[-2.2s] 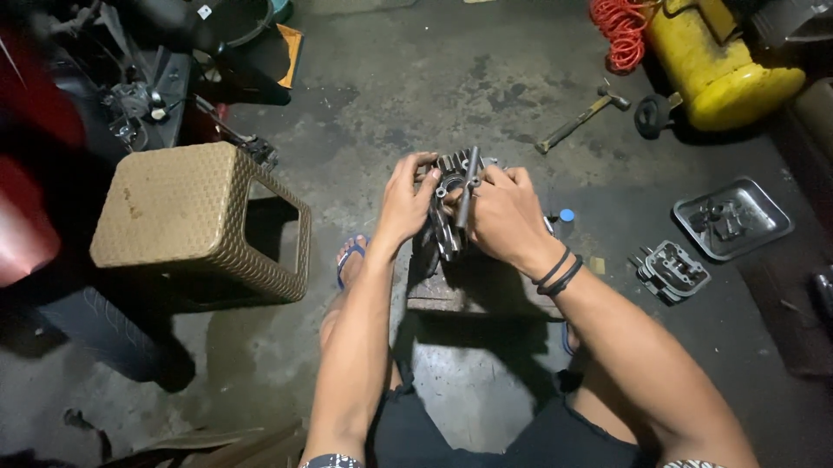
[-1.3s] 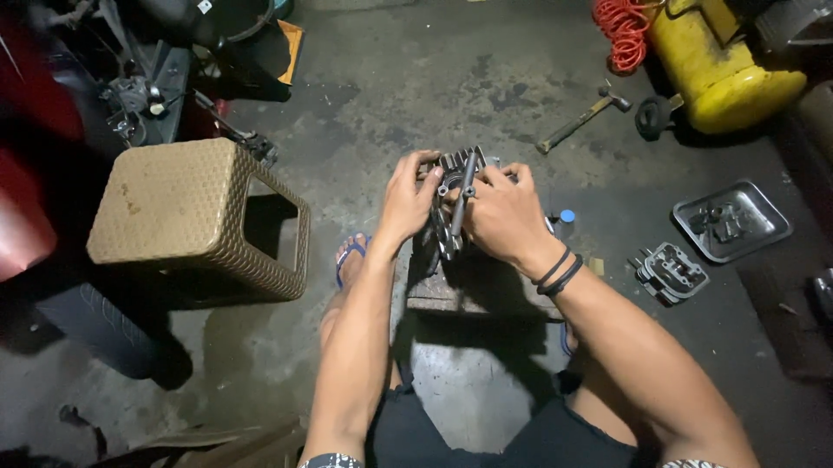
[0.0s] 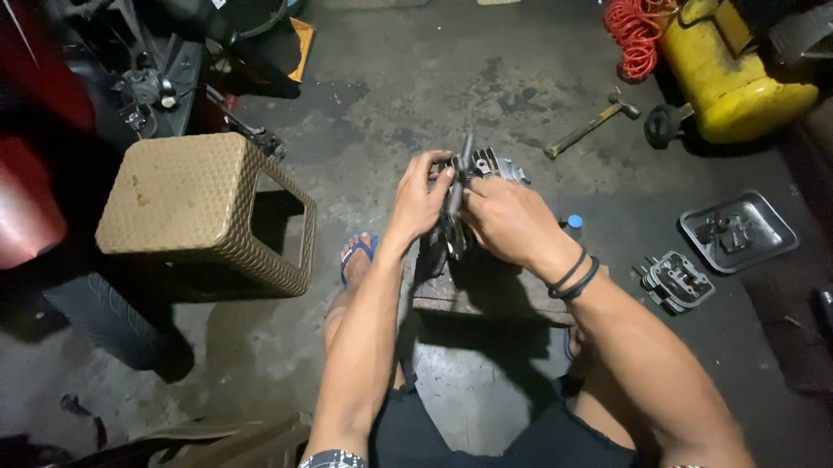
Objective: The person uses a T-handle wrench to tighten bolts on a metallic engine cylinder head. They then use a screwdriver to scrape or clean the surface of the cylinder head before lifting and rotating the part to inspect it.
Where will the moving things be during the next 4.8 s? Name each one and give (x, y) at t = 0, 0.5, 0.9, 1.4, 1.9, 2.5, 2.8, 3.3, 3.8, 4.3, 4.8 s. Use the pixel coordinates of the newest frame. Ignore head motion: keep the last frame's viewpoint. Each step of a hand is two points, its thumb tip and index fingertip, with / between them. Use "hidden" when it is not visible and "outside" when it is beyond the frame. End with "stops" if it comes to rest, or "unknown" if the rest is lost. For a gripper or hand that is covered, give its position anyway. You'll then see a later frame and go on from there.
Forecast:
metal T-handle wrench: (462, 173) (470, 169) (476, 170) (486, 182) (473, 196) (494, 177) (496, 177) (487, 181) (482, 192) (607, 180) (606, 235)
right hand: (470, 217)/(476, 211) (470, 215)/(479, 215) (472, 210)/(485, 206) (472, 214)/(477, 206) (479, 201)/(489, 209) (476, 206)/(484, 201) (473, 200)/(487, 198) (476, 219)/(485, 216) (478, 226)/(484, 210) (539, 179)/(535, 170) (556, 202)/(553, 187)

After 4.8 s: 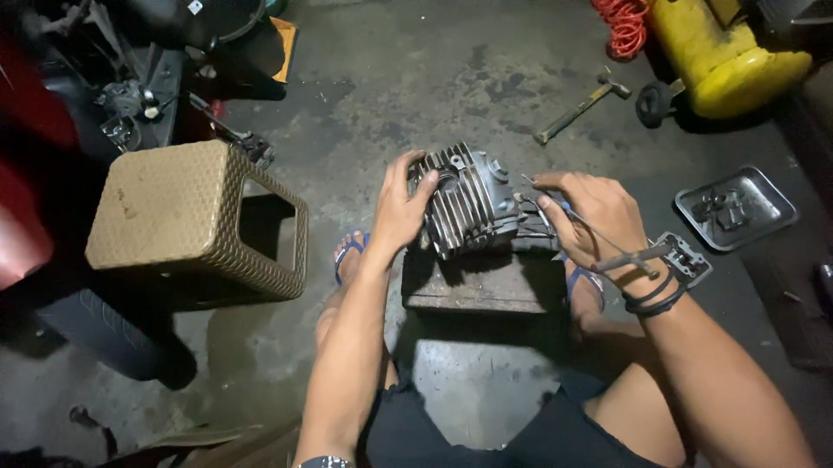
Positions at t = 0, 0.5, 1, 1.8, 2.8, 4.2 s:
metal T-handle wrench: (594, 231) (572, 242) (566, 247) (551, 262) (505, 318) (532, 281)
left hand: (435, 178)/(423, 154) (437, 178)/(420, 152) (431, 179)/(416, 156) (431, 173)/(413, 149) (452, 186)/(424, 147) (450, 186)/(422, 150)
right hand: (542, 200)/(538, 184) (531, 210)/(528, 193) (530, 216)/(532, 201) (504, 223)/(507, 207) (471, 268)/(477, 261) (536, 262)/(505, 242)

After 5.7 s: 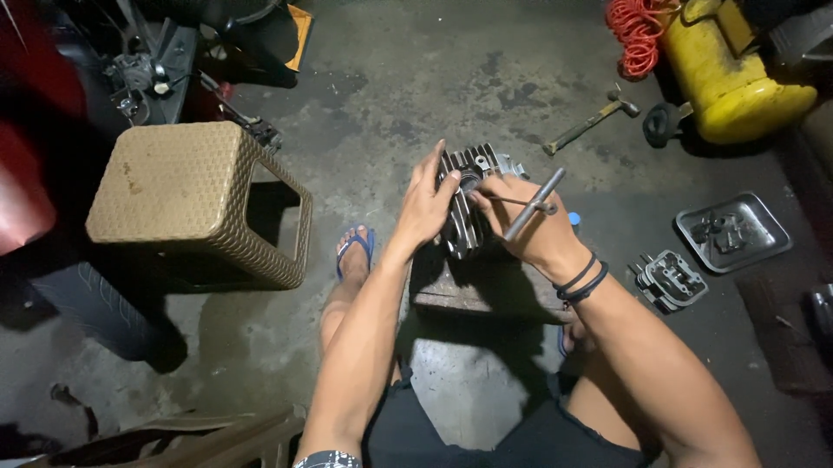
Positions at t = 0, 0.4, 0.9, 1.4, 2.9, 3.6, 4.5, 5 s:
metal T-handle wrench: (519, 203) (526, 190) (512, 196) (504, 189) (503, 167) (506, 159) (514, 176) (515, 164)
right hand: (475, 194)/(483, 195) (480, 189)/(486, 187) (473, 192)/(479, 195) (474, 195)/(482, 193) (482, 198)/(501, 204) (481, 189)/(487, 183) (483, 205)/(506, 212) (481, 189)/(487, 188)

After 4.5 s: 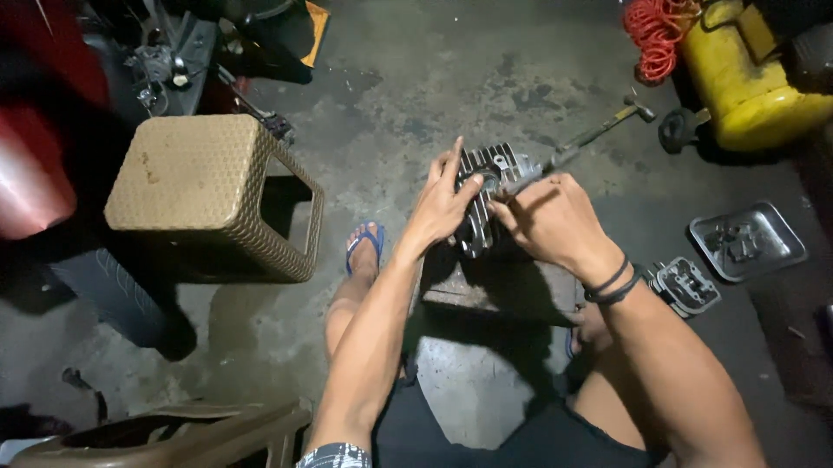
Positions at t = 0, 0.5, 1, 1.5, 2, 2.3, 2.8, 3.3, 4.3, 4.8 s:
metal T-handle wrench: (531, 177) (533, 165) (525, 188) (505, 193) (507, 204) (505, 201) (524, 191) (714, 214) (717, 299) (716, 298)
right hand: (499, 205)/(521, 212) (497, 189)/(503, 188) (500, 209)/(521, 218) (492, 197)/(497, 199) (509, 240)/(514, 232) (500, 236)/(512, 231) (504, 220)/(516, 215) (648, 206)/(646, 206) (677, 261)/(692, 239) (677, 261)/(686, 237)

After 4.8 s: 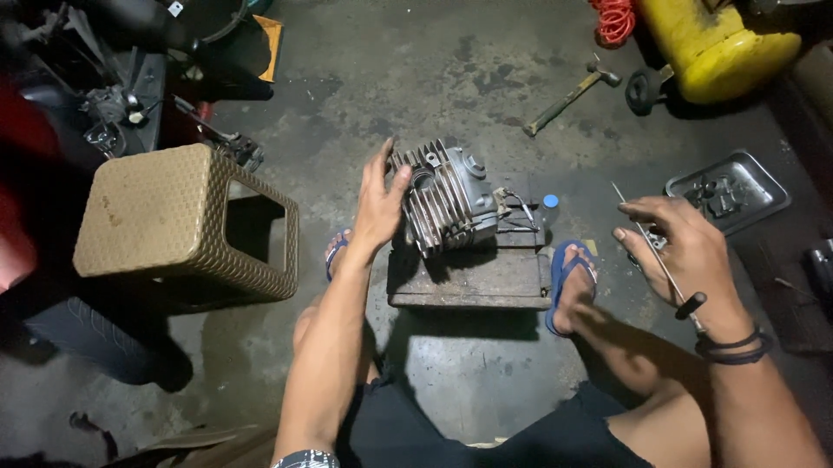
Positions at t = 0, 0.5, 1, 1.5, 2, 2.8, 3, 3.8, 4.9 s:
metal T-handle wrench: (664, 266) (656, 273) (575, 277) (510, 244) (490, 253) (486, 252) (482, 254) (475, 263) (485, 259)
left hand: (407, 170)/(390, 143) (404, 169)/(388, 144) (419, 181)/(392, 144) (418, 195)/(392, 147) stops
right hand: (623, 233)/(629, 209) (614, 235)/(611, 217) (525, 235)/(524, 223) (455, 209)/(464, 214) (449, 210)/(459, 216) (448, 212)/(458, 218) (445, 214)/(456, 219) (445, 217)/(456, 223) (451, 218)/(461, 221)

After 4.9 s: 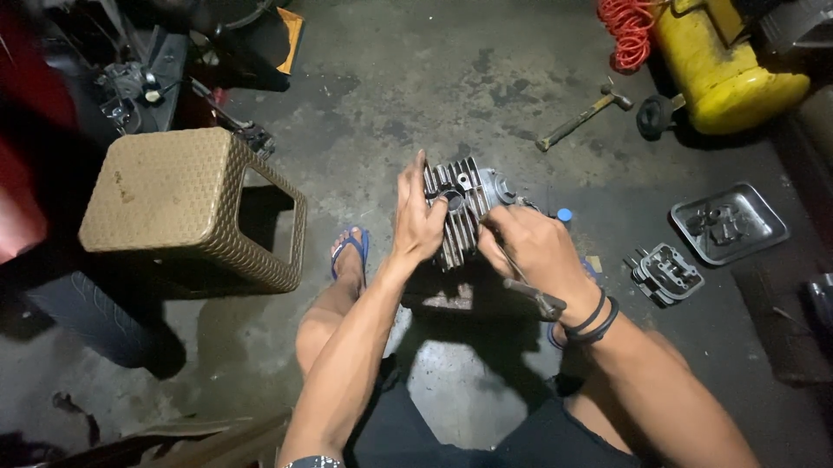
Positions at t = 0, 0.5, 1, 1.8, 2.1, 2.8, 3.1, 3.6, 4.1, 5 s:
metal T-handle wrench: (515, 270) (516, 269) (516, 268) (518, 269) (513, 270) (523, 267) (520, 266) (522, 266) (522, 267) (499, 279)

